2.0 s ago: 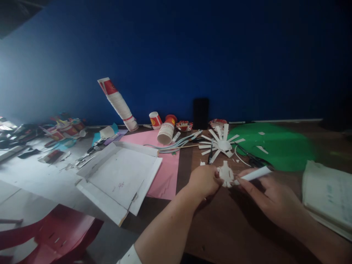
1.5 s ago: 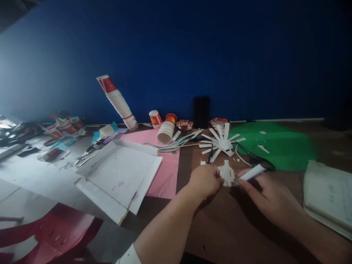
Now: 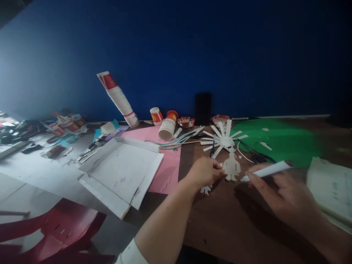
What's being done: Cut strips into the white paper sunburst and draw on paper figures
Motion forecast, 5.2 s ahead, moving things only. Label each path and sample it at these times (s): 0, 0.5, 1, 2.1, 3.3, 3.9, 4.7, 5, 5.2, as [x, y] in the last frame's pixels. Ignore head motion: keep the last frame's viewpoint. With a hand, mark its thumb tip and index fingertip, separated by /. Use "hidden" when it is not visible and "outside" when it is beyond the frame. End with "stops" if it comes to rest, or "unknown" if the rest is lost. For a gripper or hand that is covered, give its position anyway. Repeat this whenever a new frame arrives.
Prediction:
white marker pen: [267, 171] [259, 175] [254, 176] [250, 176] stops
right hand: [250, 174]/[250, 174] [244, 179]/[244, 178] [239, 180]/[237, 179] [237, 181]/[233, 178] [237, 180]/[233, 177] stops

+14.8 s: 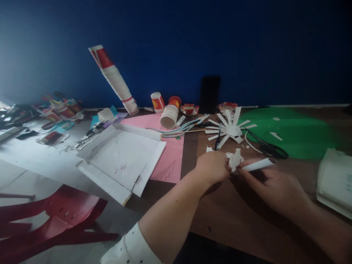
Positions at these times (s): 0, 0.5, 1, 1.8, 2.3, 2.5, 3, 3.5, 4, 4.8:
white marker pen: [255, 166] [254, 166] [253, 165] [253, 166] [286, 161] [282, 160] [262, 165] [258, 165] stops
right hand: [242, 169]/[236, 168] [240, 169]/[236, 168] [239, 168]/[235, 169] [240, 169]/[237, 168] [263, 161]/[262, 162] [261, 161]/[259, 162] [246, 167]/[242, 168] [244, 167]/[241, 168] stops

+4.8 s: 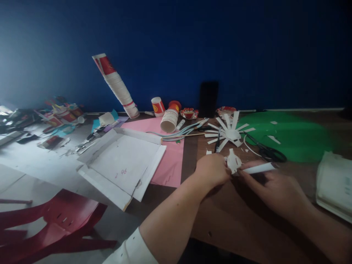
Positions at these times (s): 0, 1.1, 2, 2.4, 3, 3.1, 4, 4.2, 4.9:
white paper figure cutout: [233, 162] [233, 162] [233, 149] [228, 140] [231, 145] [233, 146] [233, 149] stops
white marker pen: [256, 169] [258, 169] [282, 164] [270, 162] [276, 159] [275, 158] [269, 159] [280, 158] [279, 163]
left hand: [228, 171]/[226, 172] [227, 171]/[226, 172] [229, 158]/[226, 161] [226, 150]/[222, 152] [231, 154]/[225, 156] [231, 156]/[225, 157] [237, 157]/[235, 156] stops
right hand: [241, 170]/[239, 171] [243, 170]/[240, 171] [259, 163]/[258, 163] [254, 164]/[252, 165] [251, 154]/[247, 156] [249, 155]/[245, 157] [244, 158]/[242, 163] [252, 154]/[247, 160] [252, 159]/[252, 160]

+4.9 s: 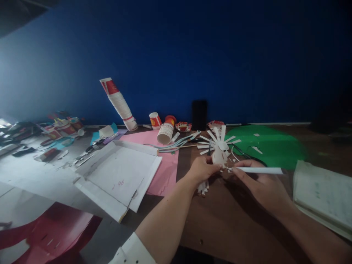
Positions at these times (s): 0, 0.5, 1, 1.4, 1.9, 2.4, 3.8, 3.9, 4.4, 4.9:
white paper figure cutout: [219, 158] [220, 158] [220, 158] [220, 158] [220, 158] [220, 158] [221, 158] [221, 158] [221, 158] [215, 152]

